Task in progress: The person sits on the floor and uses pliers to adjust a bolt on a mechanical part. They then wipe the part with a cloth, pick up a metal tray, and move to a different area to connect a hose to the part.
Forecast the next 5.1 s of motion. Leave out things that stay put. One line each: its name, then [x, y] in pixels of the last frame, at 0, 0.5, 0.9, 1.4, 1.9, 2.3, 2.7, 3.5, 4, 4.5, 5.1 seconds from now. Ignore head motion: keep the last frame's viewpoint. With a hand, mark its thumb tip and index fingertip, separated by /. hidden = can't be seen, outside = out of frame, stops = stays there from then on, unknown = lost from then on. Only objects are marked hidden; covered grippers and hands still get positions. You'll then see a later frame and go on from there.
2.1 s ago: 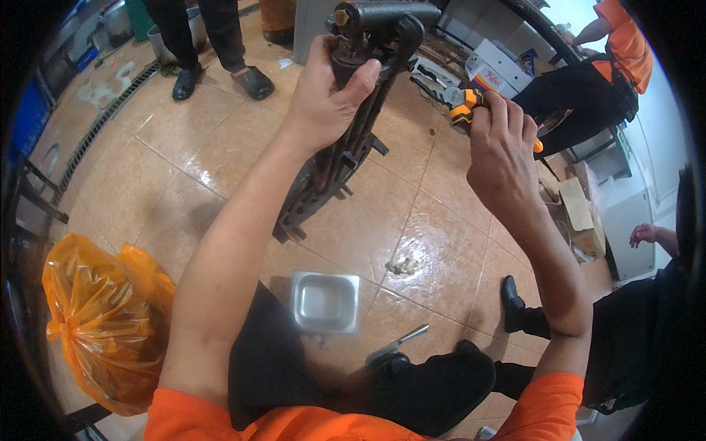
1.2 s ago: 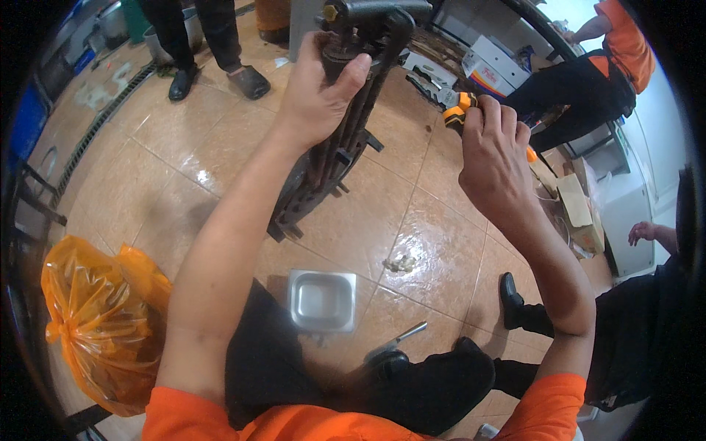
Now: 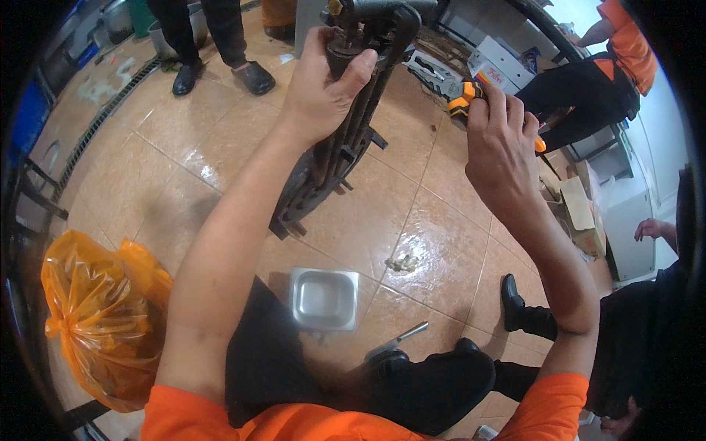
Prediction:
black cast-iron gas burner: [344, 139] [340, 136] [339, 139] [346, 139] [344, 140] [348, 139] [344, 146] [330, 106] [342, 114] stops
orange and black pliers: [466, 103] [455, 116] [467, 96] [465, 99] [467, 111] [467, 107] [467, 103] [430, 117] [458, 104] [442, 89] [440, 86]
left hand: [375, 56]/[353, 37] [374, 56]/[353, 39] [375, 57]/[350, 38] [382, 61]/[358, 39] [379, 59]/[359, 38] [380, 60]/[357, 40] [388, 66]/[372, 39] [315, 42]/[303, 17] [335, 41]/[323, 28] [342, 45]/[327, 27] [339, 44]/[329, 28]
right hand: [482, 123]/[484, 105] [486, 150]/[456, 125] [485, 132]/[483, 105] [489, 136]/[480, 112] [486, 148]/[483, 121] [482, 131]/[484, 108] [478, 137]/[481, 110] [443, 158]/[429, 126] [475, 144]/[479, 124] [461, 122]/[464, 104] [464, 117]/[465, 102]

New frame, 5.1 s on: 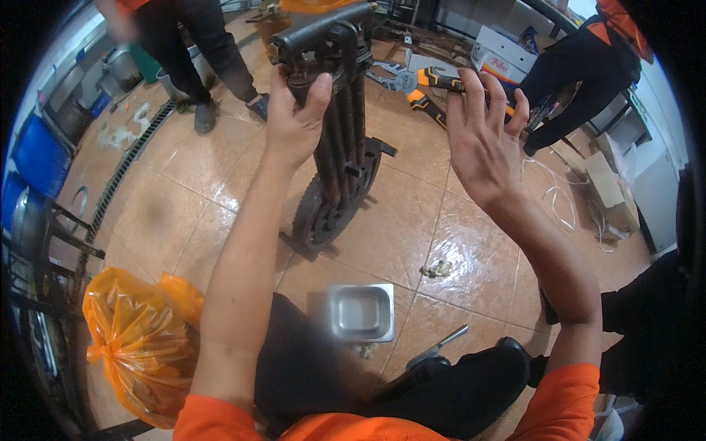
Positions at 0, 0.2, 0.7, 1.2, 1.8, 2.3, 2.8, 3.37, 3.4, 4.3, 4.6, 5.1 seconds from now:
black cast-iron gas burner: [342, 138] [344, 138] [348, 135] [353, 137] [353, 136] [352, 136] [352, 138] [352, 138] [354, 139] [349, 147] [345, 155] [342, 141]
orange and black pliers: [432, 93] [435, 93] [444, 123] [447, 108] [449, 105] [450, 102] [449, 101] [448, 100] [450, 101] [460, 103] [445, 94] [438, 92]
left hand: [327, 75]/[316, 60] [330, 76]/[317, 60] [336, 77]/[323, 59] [349, 81]/[332, 65] [350, 79]/[337, 64] [349, 81]/[339, 69] [349, 79]/[340, 66] [351, 79]/[341, 66] [352, 81]/[343, 67] [365, 87]/[351, 70] [370, 96]/[353, 70] [349, 92]/[337, 74]
right hand: [461, 118]/[460, 103] [463, 121]/[462, 106] [487, 154]/[442, 141] [487, 154]/[468, 111] unknown

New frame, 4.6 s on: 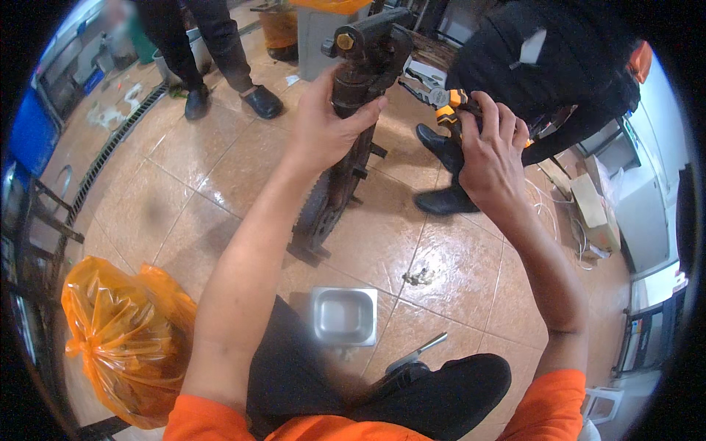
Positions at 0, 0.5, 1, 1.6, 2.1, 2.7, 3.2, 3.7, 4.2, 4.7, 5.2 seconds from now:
black cast-iron gas burner: [349, 160] [348, 145] [357, 148] [353, 145] [358, 152] [368, 152] [372, 153] [365, 157] [364, 149] [361, 153] [369, 152]
orange and black pliers: [453, 109] [448, 106] [457, 138] [453, 110] [446, 126] [470, 134] [467, 124] [457, 151] [459, 122] [454, 125] [465, 122]
left hand: [382, 103]/[366, 73] [361, 96]/[350, 76] [372, 99]/[361, 81] [364, 96]/[355, 77] [375, 105]/[364, 79] [383, 102]/[371, 78] [390, 102]/[373, 83] [387, 104]/[374, 82] [376, 95]/[366, 76] [382, 103]/[371, 79] [389, 97]/[372, 72]
right hand: [479, 147]/[468, 113] [478, 146]/[468, 112] [478, 183]/[444, 151] [469, 145]/[466, 118] [474, 171]/[460, 148] [484, 173]/[482, 146] [481, 159]/[478, 132] [473, 195]/[458, 173] [475, 161]/[471, 133] [473, 169]/[471, 143] [478, 168]/[476, 142]

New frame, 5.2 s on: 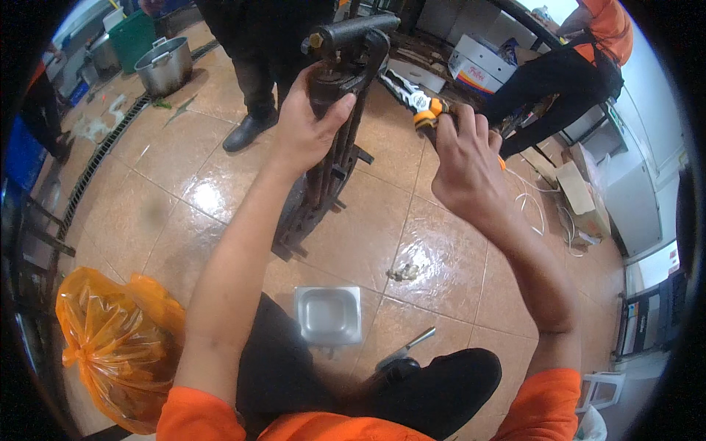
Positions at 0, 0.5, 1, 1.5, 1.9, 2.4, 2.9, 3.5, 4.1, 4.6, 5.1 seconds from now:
black cast-iron gas burner: [335, 150] [330, 143] [325, 147] [331, 148] [336, 142] [329, 152] [331, 146] [326, 155] [331, 149] [315, 157] [328, 153]
orange and black pliers: [431, 115] [408, 114] [400, 118] [402, 126] [410, 140] [372, 186] [394, 178] [402, 133] [413, 135] [408, 196] [397, 276]
left hand: [352, 95]/[336, 72] [322, 85]/[311, 66] [315, 83]/[307, 65] [324, 87]/[313, 65] [322, 89]/[318, 69] [318, 87]/[320, 71] [315, 86]/[314, 70] [322, 86]/[312, 70] [328, 93]/[324, 75] [328, 82]/[291, 68] [340, 92]/[302, 72]
right hand: [447, 159]/[444, 133] [423, 143]/[424, 122] [420, 149]/[419, 127] [421, 157]/[425, 141] [445, 178]/[427, 169] [417, 254]/[373, 199] [421, 244]/[382, 212] [427, 172]/[423, 139] [444, 171]/[428, 153] [418, 215]/[411, 209] [399, 290]/[400, 278]

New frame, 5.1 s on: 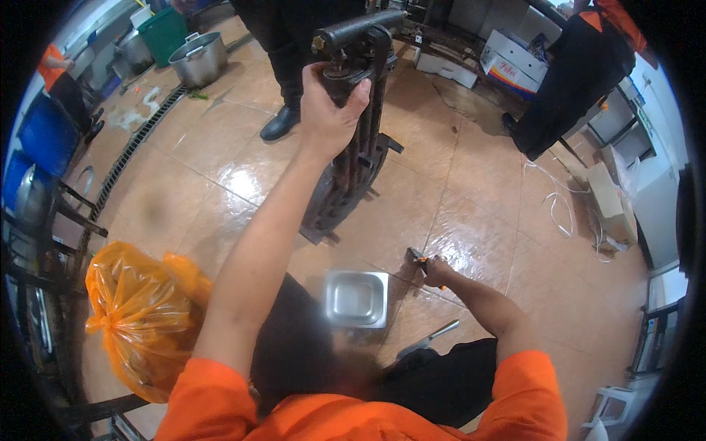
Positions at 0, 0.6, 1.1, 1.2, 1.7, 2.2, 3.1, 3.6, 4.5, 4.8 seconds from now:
black cast-iron gas burner: [357, 138] [345, 129] [415, 141] [415, 168] [419, 242] [410, 240] [388, 257] [367, 271] [360, 279] [364, 280]
orange and black pliers: [424, 265] [416, 268] [418, 282] stops
square steel tray: [356, 299] [356, 299] [356, 299] [356, 299] [356, 299] [356, 299] [288, 268] [242, 247] stops
left hand: [367, 83]/[331, 65] [348, 77]/[307, 59] [457, 153]/[420, 99] [480, 200]/[461, 136] [346, 178]/[339, 163] [322, 285]/[307, 288] [256, 243]/[245, 248] [210, 233]/[207, 242] [220, 263]/[213, 269] [218, 271]/[209, 276]
right hand: [425, 279]/[426, 267] [419, 277]/[422, 272] [525, 81]/[491, 98] [525, 115]/[505, 123] [519, 281]/[514, 266] [498, 277]/[495, 262] [467, 316]/[460, 305] [426, 335]/[420, 328] [438, 297]/[436, 294] [405, 339]/[402, 334]

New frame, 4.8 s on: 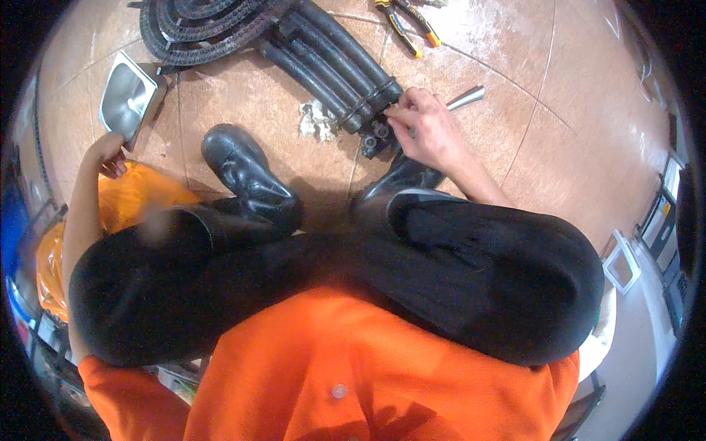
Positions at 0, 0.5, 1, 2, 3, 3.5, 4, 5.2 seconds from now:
black cast-iron gas burner: [296, 35] [296, 42] [295, 41] [302, 47] [304, 62] [302, 61] [299, 62] [303, 70]
left hand: [124, 144]/[122, 156] [125, 134]/[123, 148] [124, 137]/[119, 152] [344, 131]/[335, 119] [361, 134]/[351, 124] [362, 133]/[356, 127] [362, 133]/[359, 123] [345, 152]/[350, 152]
right hand: [397, 121]/[390, 112] [382, 139]/[376, 120] [392, 128]/[388, 110] [432, 98]/[426, 94] [422, 125]/[414, 122] [420, 127]/[411, 123] [416, 125]/[408, 121] [434, 122]/[424, 110]

